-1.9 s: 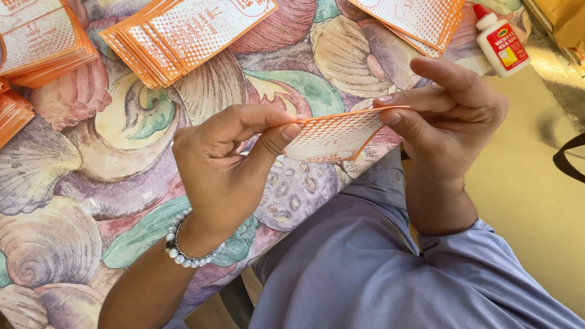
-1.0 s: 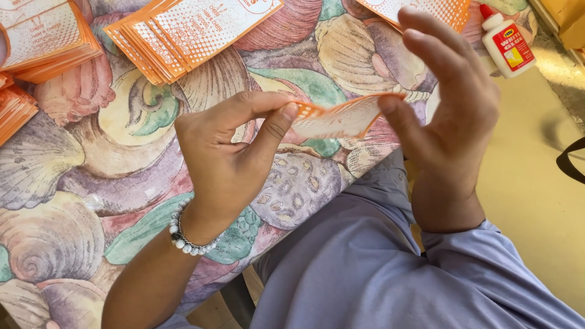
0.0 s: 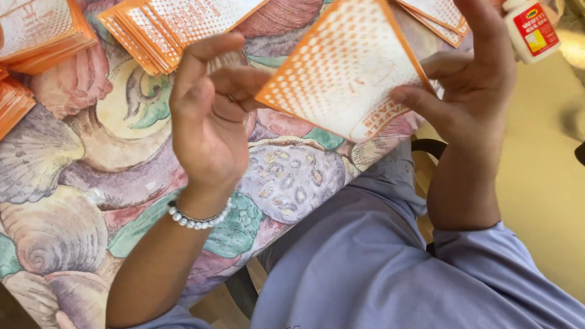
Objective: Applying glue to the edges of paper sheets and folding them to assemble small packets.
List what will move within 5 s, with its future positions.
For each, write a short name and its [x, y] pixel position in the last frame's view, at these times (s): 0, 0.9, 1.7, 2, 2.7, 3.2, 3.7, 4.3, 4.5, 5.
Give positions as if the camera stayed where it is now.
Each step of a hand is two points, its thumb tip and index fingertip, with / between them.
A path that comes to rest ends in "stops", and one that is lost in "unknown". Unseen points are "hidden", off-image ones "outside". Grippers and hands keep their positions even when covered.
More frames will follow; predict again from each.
orange and white Waffle Haus paper packet: [347, 73] [375, 105] [373, 104] [370, 102] [354, 106] [351, 121] [356, 136] [353, 150] [354, 152] [352, 148]
left hand: [222, 90]/[243, 47] [307, 97]/[305, 93] [305, 96]/[302, 94] [305, 95]/[302, 91] [293, 115]/[295, 116] [297, 122]/[299, 119] [350, 116]/[343, 102] [343, 127]/[341, 131] [344, 129]/[343, 131] [340, 128]/[338, 130]
right hand: [392, 100]/[455, 6] [440, 66]/[529, 14] [446, 61]/[528, 7] [450, 55]/[505, 18] [398, 69]/[414, 32] [386, 89]/[410, 33] [390, 95]/[416, 44] [361, 117]/[386, 46] [366, 116]/[388, 50] [411, 101]/[436, 41]

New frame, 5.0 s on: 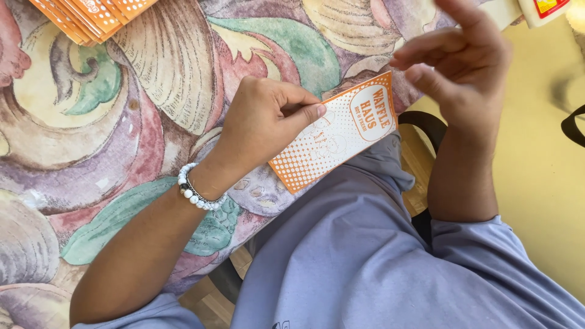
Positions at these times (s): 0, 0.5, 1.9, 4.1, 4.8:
orange and white Waffle Haus paper packet: [336, 131] [317, 105] hidden outside hidden
left hand: [322, 108]/[320, 110] [293, 83]/[295, 88] outside outside outside
right hand: [404, 74]/outside [429, 31]/outside unknown

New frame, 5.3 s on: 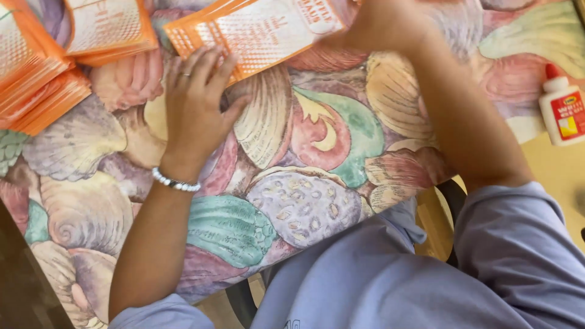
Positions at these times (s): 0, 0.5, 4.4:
folded Waffle Haus paper sheet: [274, 32] [271, 38] [254, 82]
left hand: [253, 97]/[232, 55] [226, 84]/[219, 53] [105, 89]/[121, 75]
right hand: [308, 71]/[285, 18] [298, 44]/[285, 48] [295, 75]/[292, 65]

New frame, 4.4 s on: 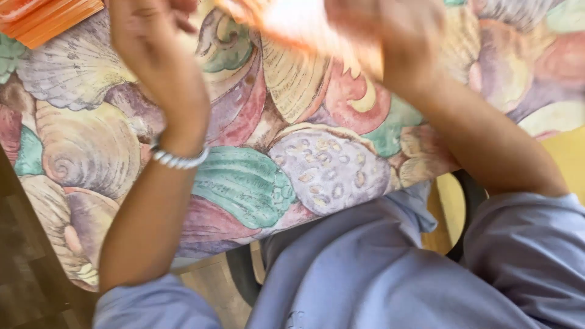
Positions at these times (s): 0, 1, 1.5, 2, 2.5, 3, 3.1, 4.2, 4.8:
folded Waffle Haus paper sheet: hidden [301, 56] [288, 71] [248, 113] [248, 110] [244, 106] [248, 106] [211, 133] [211, 133]
folded Waffle Haus paper sheet: hidden hidden [317, 77] [302, 88] [292, 92] [316, 90] [316, 90] [313, 90] [297, 94]
folded Waffle Haus paper sheet: hidden hidden hidden [332, 78] [319, 88] [355, 66] [357, 68] [379, 83] [356, 77]
folded Waffle Haus paper sheet: hidden hidden hidden hidden hidden hidden hidden [410, 65] [386, 65]
folded Waffle Haus paper sheet: [302, 23] [390, 50] [373, 63] [357, 64] [345, 72] [427, 47] [424, 48] [420, 57] [395, 61]
left hand: outside [286, 91]/[287, 103] [303, 106]/[298, 88] [261, 110]/[194, 63] [303, 149]/[296, 95] [307, 152]/[305, 106] [313, 151]/[318, 107] [318, 157]/[329, 110] [353, 153]/[357, 106]
right hand: [353, 18]/[351, 6] [380, 51]/[387, 28] [372, 57]/[375, 36] [357, 53]/[357, 46] [348, 57]/[347, 51] [432, 37]/[430, 26] [428, 37]/[427, 22] [429, 45]/[420, 22] [397, 43]/[397, 33]

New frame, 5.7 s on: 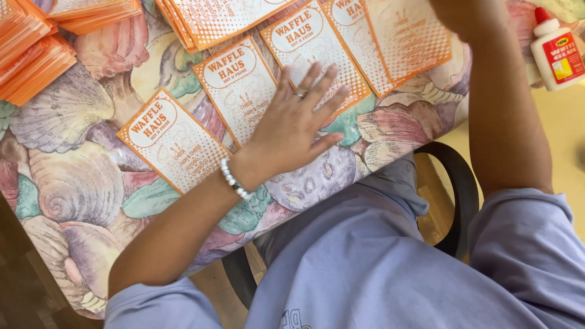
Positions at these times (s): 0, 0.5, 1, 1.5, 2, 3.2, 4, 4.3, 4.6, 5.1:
folded Waffle Haus paper sheet: [313, 57] [327, 45] stops
folded Waffle Haus paper sheet: [364, 38] [358, 23] [358, 25] [359, 22] [360, 22] [360, 2] stops
folded Waffle Haus paper sheet: [407, 29] [427, 43] [432, 50] [430, 51] [436, 53] [402, 66] [393, 70] stops
white glue bottle with red nozzle: [557, 52] [557, 52] [557, 52] [557, 52] [557, 52] [557, 52] [570, 34] outside outside outside
left hand: [345, 137]/[349, 89] [420, 141]/[429, 82] [413, 129]/[417, 76] [414, 134]/[416, 76] [414, 134]/[417, 77] [361, 130]/[370, 84] [357, 121]/[368, 102] [352, 123]/[364, 111] [357, 124]/[369, 112] [357, 124]/[370, 107]
right hand: [408, 8]/[420, 6] [455, 19]/outside [466, 67]/[479, 60] [463, 75]/[476, 74] [452, 86]/[480, 62] [425, 108]/[422, 98] [561, 48]/[581, 27] outside outside outside

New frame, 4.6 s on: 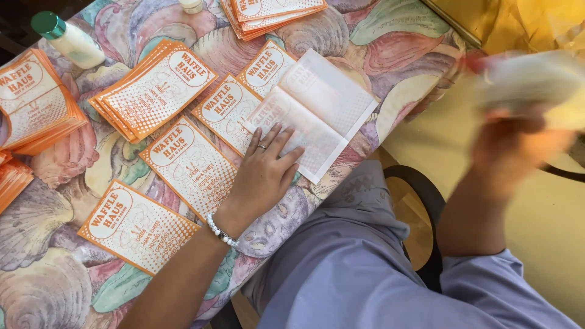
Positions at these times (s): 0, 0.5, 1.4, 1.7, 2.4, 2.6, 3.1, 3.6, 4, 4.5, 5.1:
folded Waffle Haus paper sheet: [311, 114] [311, 112] [305, 111] [302, 117] [303, 120] [306, 122] [310, 124] [311, 125] [312, 126] [315, 127] [309, 132]
white glue bottle with red nozzle: [526, 78] [476, 101] [404, 125] [367, 157] [373, 152] [366, 155] [369, 154] [374, 148] [387, 139] [405, 120] [424, 125]
left hand: [295, 163]/[303, 151] [296, 164]/[303, 146] [308, 173]/[309, 144] [307, 173]/[308, 146] [308, 174]/[308, 145] [306, 174]/[307, 145] [307, 173]/[307, 144] [308, 173]/[308, 144] [308, 174]/[308, 145] [308, 173]/[308, 143] [312, 178]/[309, 141]
right hand: [530, 103]/[550, 61] [481, 114]/[505, 91] [403, 120]/[407, 118] [355, 154]/[360, 148] [358, 148]/[370, 143] [350, 150]/[361, 146] [357, 150]/[388, 139] [361, 145]/[394, 140] [376, 135]/[411, 129] [391, 114]/[426, 114] [423, 114]/[451, 110]

